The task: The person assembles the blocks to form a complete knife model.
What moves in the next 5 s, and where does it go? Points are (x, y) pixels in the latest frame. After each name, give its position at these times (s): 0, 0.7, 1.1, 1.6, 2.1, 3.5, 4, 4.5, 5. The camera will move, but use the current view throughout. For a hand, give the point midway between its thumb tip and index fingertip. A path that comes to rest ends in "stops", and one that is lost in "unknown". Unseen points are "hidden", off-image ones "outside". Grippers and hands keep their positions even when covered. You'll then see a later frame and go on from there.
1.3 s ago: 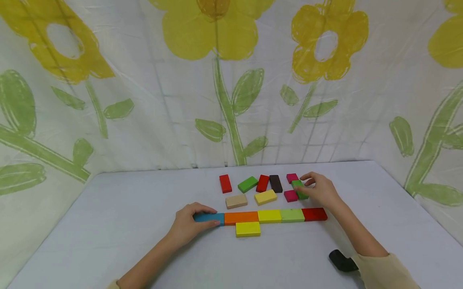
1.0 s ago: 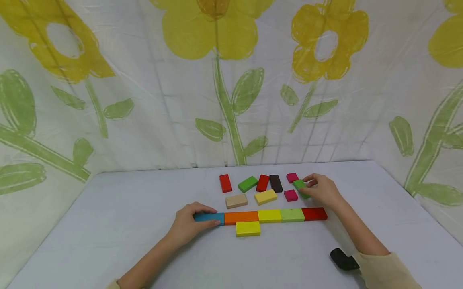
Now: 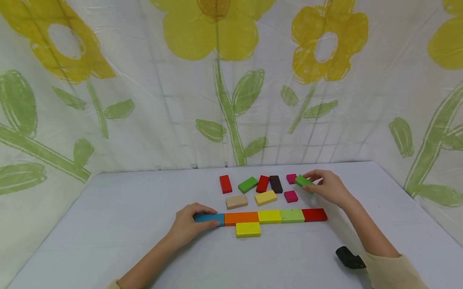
green rectangular block: (305, 184) (275, 200) (264, 213) (255, 230) (251, 239) stops
right hand: (300, 184) (269, 202) (257, 214) (248, 230) (244, 241) (243, 240) (239, 214) (233, 200) (231, 202)

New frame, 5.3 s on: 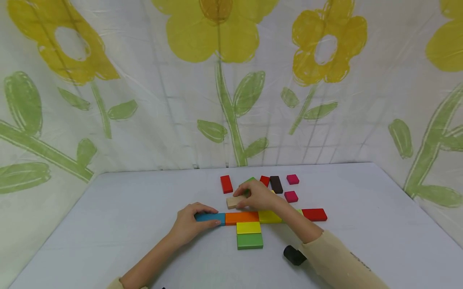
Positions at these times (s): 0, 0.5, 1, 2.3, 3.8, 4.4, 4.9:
natural wood block: (237, 201) (239, 197) (246, 202) (251, 249) (251, 255) stops
right hand: (232, 202) (234, 197) (242, 203) (245, 248) (246, 257) (245, 256) (250, 237)

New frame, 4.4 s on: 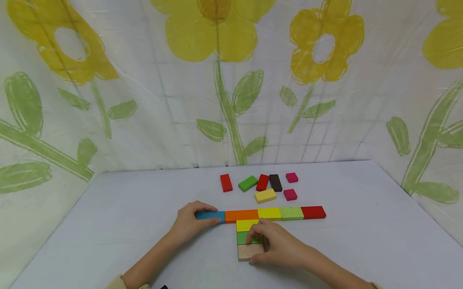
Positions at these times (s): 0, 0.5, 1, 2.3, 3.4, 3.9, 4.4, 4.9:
red rectangular block: (226, 182) (226, 182) (226, 182) (226, 182) (228, 180) (229, 178) (233, 176) (240, 178)
left hand: (216, 215) (221, 211) (238, 220) (239, 225) stops
right hand: (245, 253) (250, 234) (250, 199) (222, 176) (224, 179) (224, 179) (229, 175) (235, 179)

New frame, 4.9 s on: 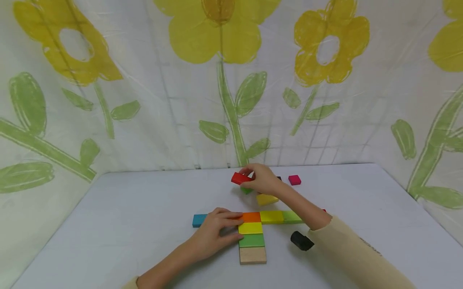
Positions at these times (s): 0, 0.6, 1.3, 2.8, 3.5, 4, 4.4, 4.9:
red rectangular block: (242, 180) (256, 190) (266, 201) (275, 226) stops
right hand: (237, 181) (250, 190) (262, 203) (269, 226) stops

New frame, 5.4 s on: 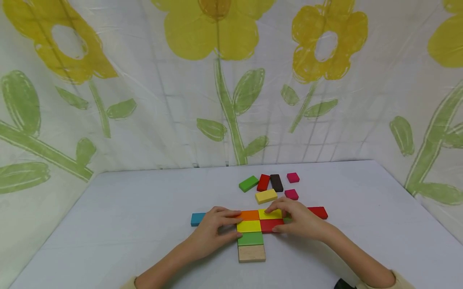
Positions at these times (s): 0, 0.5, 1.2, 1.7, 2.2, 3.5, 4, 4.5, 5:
pale yellow block: (266, 196) (266, 196) (266, 196) (266, 195) (266, 195) (274, 206) (278, 224) (278, 233) (276, 236)
right hand: (265, 223) (265, 220) (262, 199) (260, 196) (258, 198) (268, 208) (271, 226) (270, 236) (268, 240)

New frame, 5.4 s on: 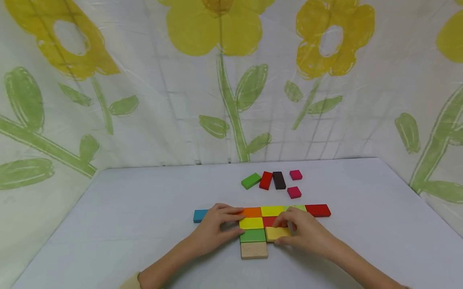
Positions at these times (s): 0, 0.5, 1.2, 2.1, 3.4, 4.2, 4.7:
right hand: (270, 237) (271, 240) (280, 239) (280, 237) (254, 187) (244, 182) (243, 181)

